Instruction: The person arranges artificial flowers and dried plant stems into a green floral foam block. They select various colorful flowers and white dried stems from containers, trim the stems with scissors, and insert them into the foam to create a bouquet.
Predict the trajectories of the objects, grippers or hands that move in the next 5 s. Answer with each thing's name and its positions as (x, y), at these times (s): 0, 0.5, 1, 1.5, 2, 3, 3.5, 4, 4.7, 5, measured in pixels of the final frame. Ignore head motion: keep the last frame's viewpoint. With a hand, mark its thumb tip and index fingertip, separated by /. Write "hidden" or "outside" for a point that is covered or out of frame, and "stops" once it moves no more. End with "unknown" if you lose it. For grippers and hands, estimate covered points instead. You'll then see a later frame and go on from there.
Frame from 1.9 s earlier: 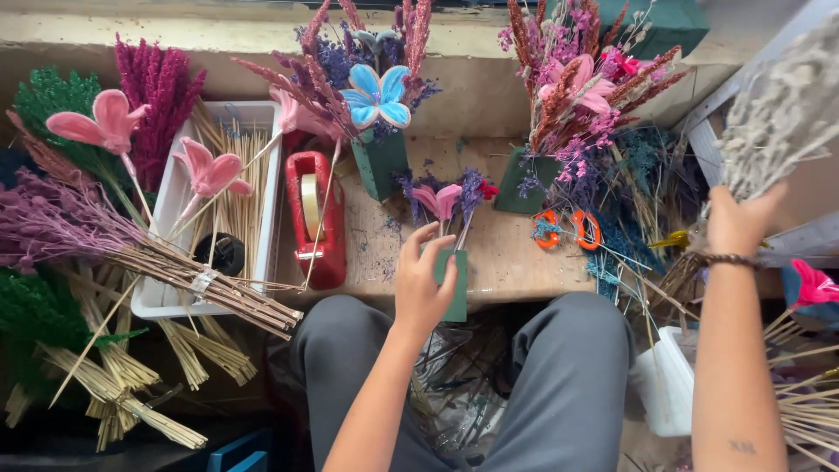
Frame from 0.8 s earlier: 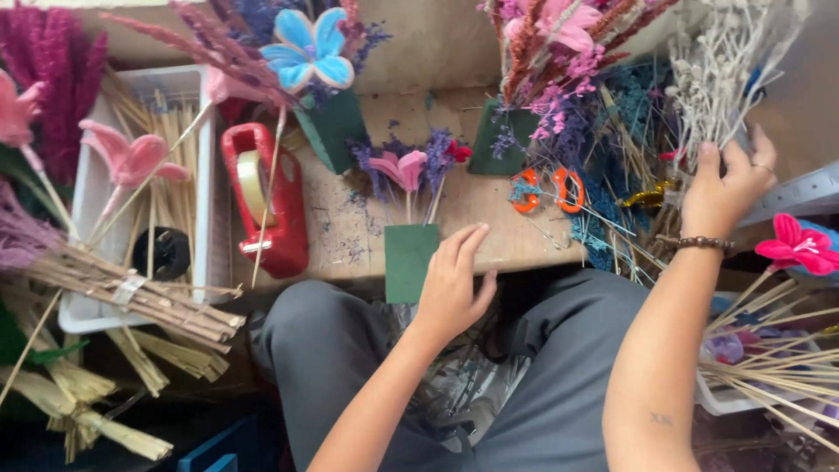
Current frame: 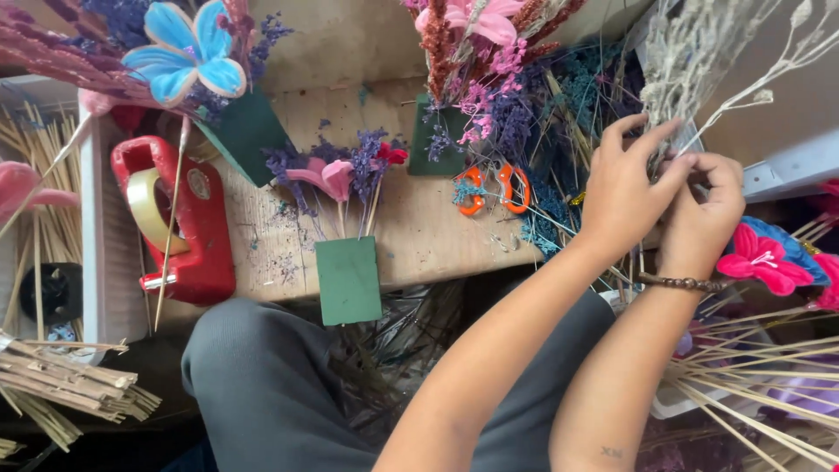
bunch of white dried stems: (675, 105) (644, 113) (614, 112) (609, 110) (602, 111) (607, 107) (610, 116) (635, 113) (661, 121) (660, 129)
small white dried sprig: hidden hidden hidden (499, 113) (473, 187) (253, 255) stops
left hand: (687, 159)/(679, 123) (622, 153)/(631, 137) (586, 168)/(589, 158) (556, 171)/(549, 160) (548, 184)/(547, 175) (281, 291)/(266, 284) (401, 283)/(385, 254) (592, 203)/(595, 176) (612, 164)/(624, 147) (579, 161)/(597, 154)
right hand: (679, 157)/(678, 158) (631, 178)/(636, 168) (575, 190)/(572, 194) (578, 195)/(574, 198) (591, 188)/(580, 192) (579, 187)/(583, 190) (645, 137)/(647, 124) (651, 163)/(657, 160) (683, 193)/(702, 191) (705, 204)/(728, 197)

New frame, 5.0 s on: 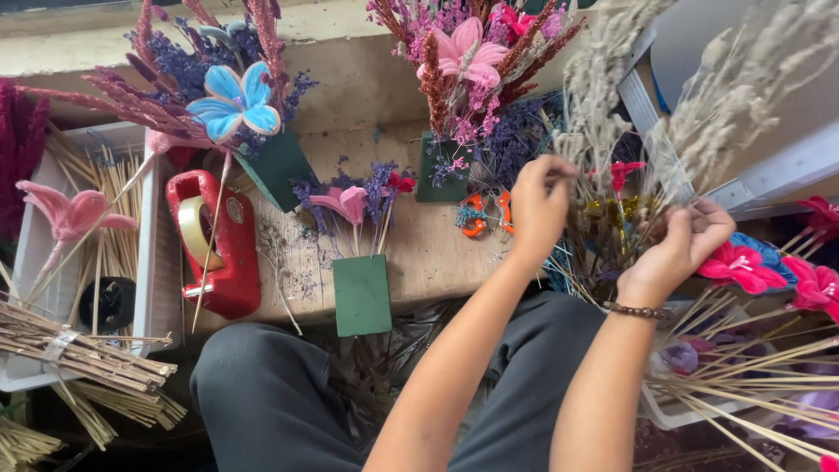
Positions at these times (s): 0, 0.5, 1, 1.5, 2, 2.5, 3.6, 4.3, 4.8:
bunch of white dried stems: (629, 151) (599, 145) (576, 151) (573, 157) (559, 155) (565, 156) (573, 144) stops
white dried sprig: hidden hidden hidden hidden hidden hidden (482, 151) (474, 153) (462, 173)
left hand: (561, 180)/(576, 173) (549, 187)/(547, 169) (512, 201)/(506, 190) (509, 206)/(497, 192) (520, 216)/(518, 188) (541, 181)/(536, 209) (559, 207)/(554, 204) (555, 191)/(548, 191) (539, 189)/(537, 189)
right hand: (678, 215)/(697, 207) (585, 193)/(632, 174) (628, 178)/(648, 173) (608, 191)/(653, 172) (573, 203)/(594, 208) (628, 197)/(630, 201) (571, 208)/(566, 198) (558, 199)/(544, 206) (554, 202)/(542, 209)

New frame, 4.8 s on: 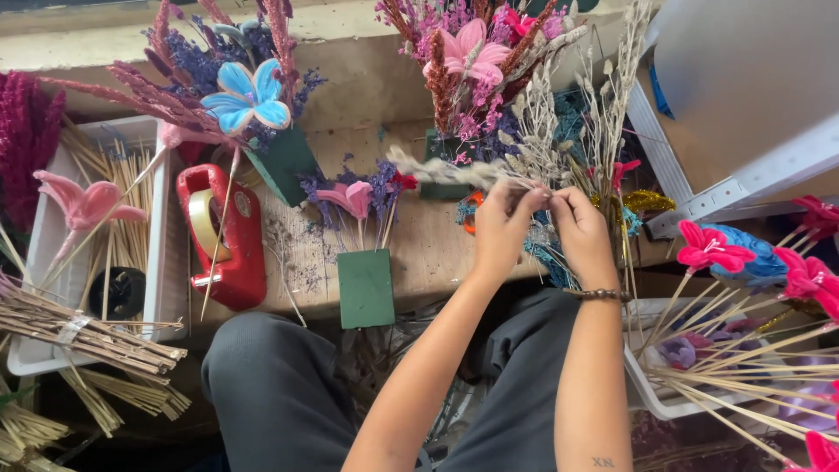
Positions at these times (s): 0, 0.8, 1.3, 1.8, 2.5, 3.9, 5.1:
white dried sprig: (465, 172) (541, 317) (286, 219) (296, 266) (294, 254) stops
left hand: (541, 188)/(539, 188) (531, 239)/(544, 236) (340, 266)/(336, 261) (306, 303)/(295, 293) (322, 286)/(312, 271) (592, 185)/(599, 183) (558, 171)/(561, 166)
right hand: (556, 202)/(544, 208) (553, 201)/(539, 212) (584, 204)/(569, 208) (651, 215)/(646, 198) (598, 151)/(609, 152) (617, 212)/(607, 205) (567, 201)/(566, 197)

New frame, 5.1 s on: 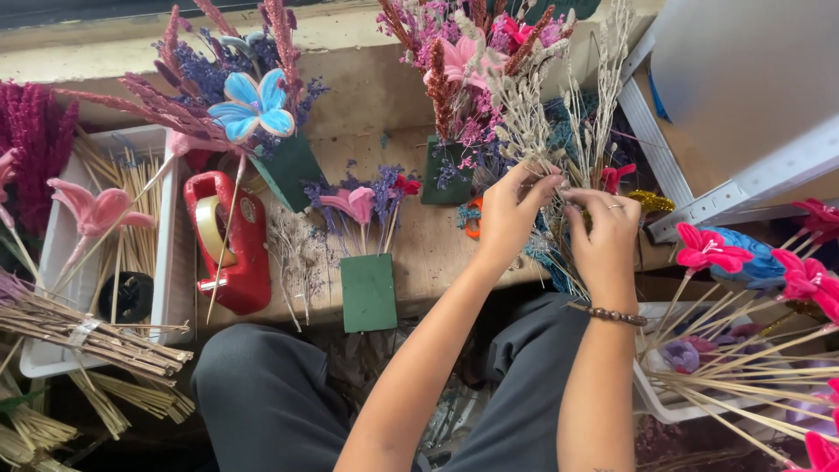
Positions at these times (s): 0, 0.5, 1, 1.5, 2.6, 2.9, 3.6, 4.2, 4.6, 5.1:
bunch of white dried stems: (577, 144) (574, 149) (571, 149) (565, 155) (556, 164) stops
long white dried sprig: (509, 105) (552, 242) (455, 130) (437, 157) (413, 215) (409, 211) (442, 202) (364, 194) (305, 235) (275, 236)
left hand: (556, 174)/(559, 170) (570, 223)/(570, 206) (530, 174)/(531, 167) (502, 180)/(497, 169) (432, 199)/(441, 202) (419, 193)/(429, 198) (453, 188)/(457, 188) (361, 176)/(369, 160) (316, 247)/(305, 236) (276, 254)/(243, 227)
right hand: (566, 204)/(565, 200) (561, 200)/(559, 200) (563, 201)/(556, 203) (535, 225)/(536, 219) (540, 220)/(539, 217) (532, 225)/(527, 222) (517, 232)/(521, 235) (548, 231)/(553, 238) (556, 219)/(553, 221) (557, 214)/(553, 219)

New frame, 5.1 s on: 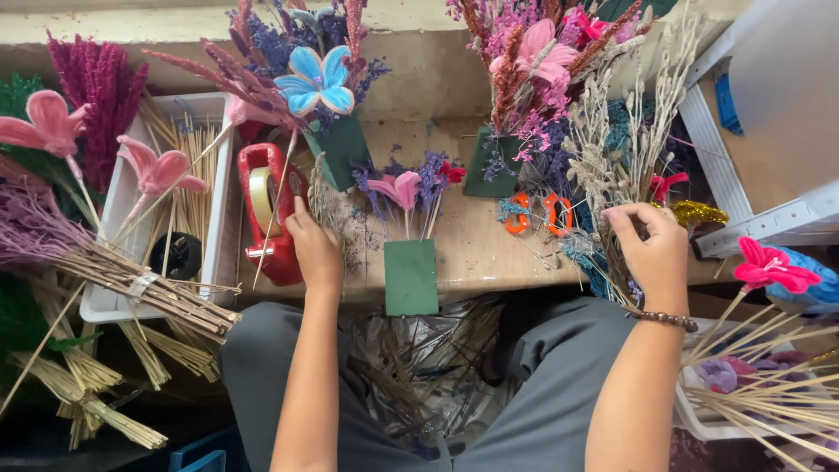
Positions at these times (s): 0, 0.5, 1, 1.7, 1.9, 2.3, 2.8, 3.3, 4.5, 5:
bunch of white dried stems: (619, 164) (624, 161) (630, 165) (649, 155) (656, 154) (662, 159) (664, 153) (651, 153) (634, 147) (620, 151)
left hand: (321, 228)/(293, 199) (319, 242)/(317, 213) (326, 233)/(327, 204) (637, 207)/(649, 174) (679, 204)/(682, 194) (678, 202)/(690, 201) (689, 202)/(687, 209) (668, 195)/(669, 204) (648, 196)/(638, 196) (626, 191)/(622, 189)
right hand: (613, 213)/(607, 219) (668, 173)/(667, 160) (652, 182)/(657, 183) (675, 220)/(674, 212) (685, 223)/(682, 217) (691, 225)/(693, 219) (684, 220)/(689, 226) (685, 218)/(688, 219) (649, 217)/(658, 220) (635, 227)/(639, 225)

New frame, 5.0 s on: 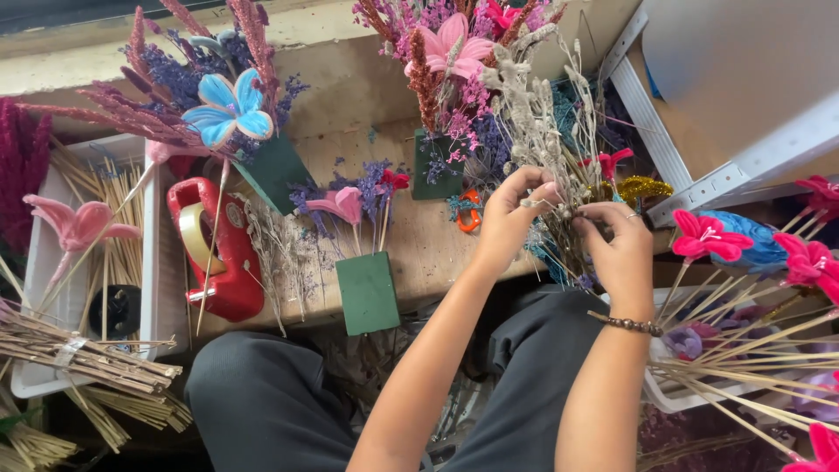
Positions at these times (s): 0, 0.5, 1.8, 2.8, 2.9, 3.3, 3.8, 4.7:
left hand: (555, 184)/(551, 182) (537, 183)/(534, 183) (566, 200)/(565, 201) (555, 199)/(555, 199) (554, 202)/(552, 201) (553, 206)/(548, 204) (550, 211)/(542, 210) (553, 202)/(551, 194)
right hand: (575, 217)/(578, 213) (562, 211)/(569, 203) (574, 213)/(583, 206) (567, 207)/(573, 204) (567, 207)/(573, 204) (584, 198)/(569, 209) (554, 214)/(562, 204) (553, 207)/(565, 202)

